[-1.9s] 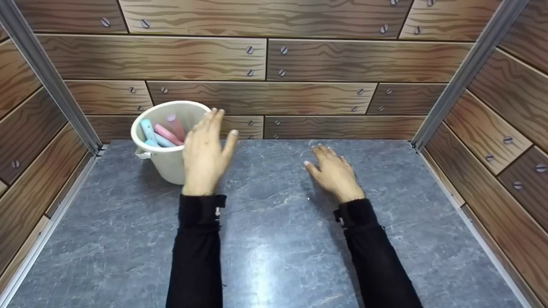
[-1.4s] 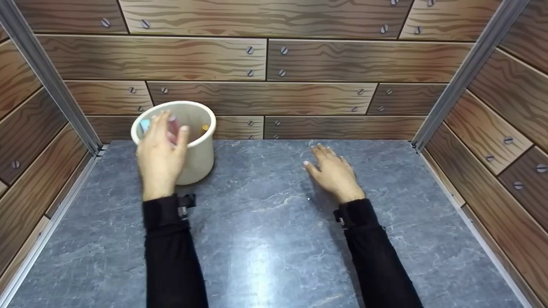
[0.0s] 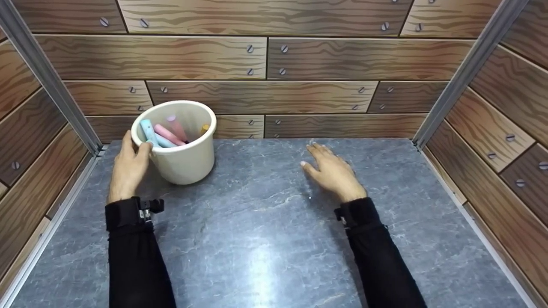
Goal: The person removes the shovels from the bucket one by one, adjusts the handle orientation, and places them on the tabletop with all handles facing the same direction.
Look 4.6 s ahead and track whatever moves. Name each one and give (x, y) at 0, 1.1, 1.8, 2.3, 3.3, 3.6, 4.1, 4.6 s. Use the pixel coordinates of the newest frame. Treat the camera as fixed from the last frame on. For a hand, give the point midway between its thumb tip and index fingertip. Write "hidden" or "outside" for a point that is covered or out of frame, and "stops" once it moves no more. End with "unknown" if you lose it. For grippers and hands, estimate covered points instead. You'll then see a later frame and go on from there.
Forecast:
purple toy shovel with pink handle: (178, 130) (178, 130) (184, 135) (182, 129) (173, 116) (170, 113) (170, 104) (177, 95)
left hand: (152, 139) (188, 130) (196, 140) (190, 122) (178, 115) (175, 112) (173, 106) (180, 100)
right hand: (312, 158) (302, 167) stops

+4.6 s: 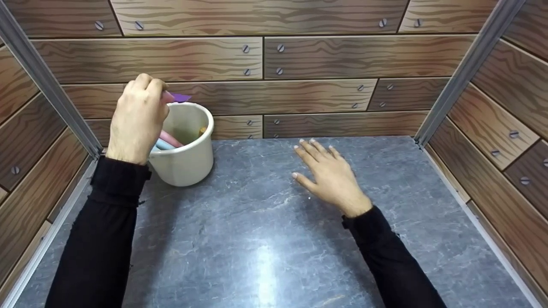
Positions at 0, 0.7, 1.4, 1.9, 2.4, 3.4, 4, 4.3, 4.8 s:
purple toy shovel with pink handle: (170, 98) (194, 99) (218, 107) (233, 115) (248, 125) (279, 143) (288, 156) (293, 159) (296, 162)
left hand: (175, 102) (202, 107) (222, 118) (236, 130) (250, 142) (278, 161) (289, 170) (295, 175) (300, 180)

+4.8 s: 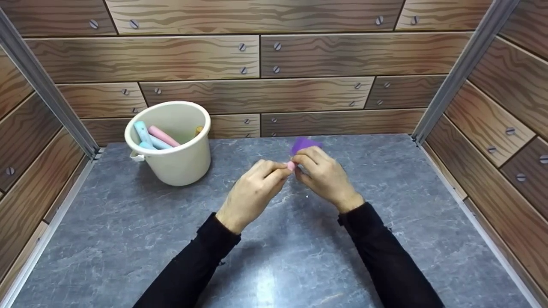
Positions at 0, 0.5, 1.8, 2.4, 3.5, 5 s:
purple toy shovel with pink handle: (294, 161) (300, 160) (341, 153) (356, 150) (369, 151) (369, 155)
left hand: (297, 178) (290, 173) (282, 178) (286, 184) (288, 189) (284, 186)
right hand: (303, 169) (311, 167) (353, 159) (367, 156) (379, 157) (378, 163)

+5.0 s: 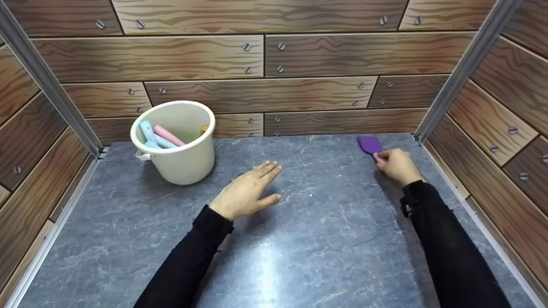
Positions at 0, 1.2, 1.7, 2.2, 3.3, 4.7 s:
left hand: (288, 185) (275, 172) (264, 165) (254, 157) (232, 144) (203, 132)
right hand: (381, 162) (370, 150) (350, 149) (338, 151) (312, 160) (294, 170)

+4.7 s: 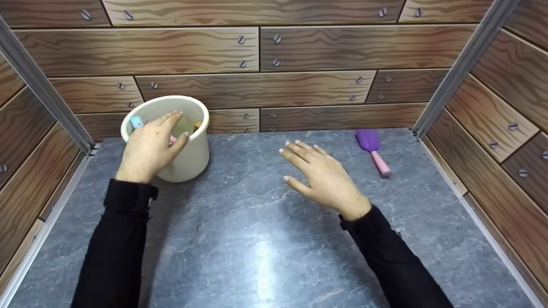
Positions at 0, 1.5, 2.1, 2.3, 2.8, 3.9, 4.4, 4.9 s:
green toy shovel with orange-brown handle: (197, 126) (187, 130) (179, 134) (179, 135) (182, 132) (174, 118) (170, 113) (168, 106)
left hand: (196, 128) (194, 136) (189, 142) (189, 143) (193, 134) (184, 119) (176, 113) (173, 109)

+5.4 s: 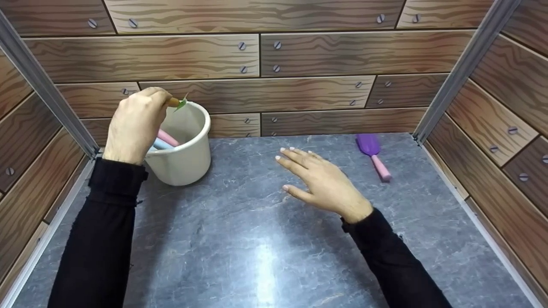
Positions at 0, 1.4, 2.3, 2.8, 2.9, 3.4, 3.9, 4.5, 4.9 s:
green toy shovel with orange-brown handle: (176, 103) (211, 113) (237, 125) (248, 135) (251, 137) (260, 146) (271, 156) (285, 167) (290, 172)
left hand: (181, 109) (216, 121) (239, 136) (248, 145) (251, 148) (260, 156) (270, 168) (282, 180) (287, 184)
right hand: (288, 176) (292, 173) (295, 170) (295, 168) (296, 168) (296, 167) (297, 167) (293, 174) (294, 179)

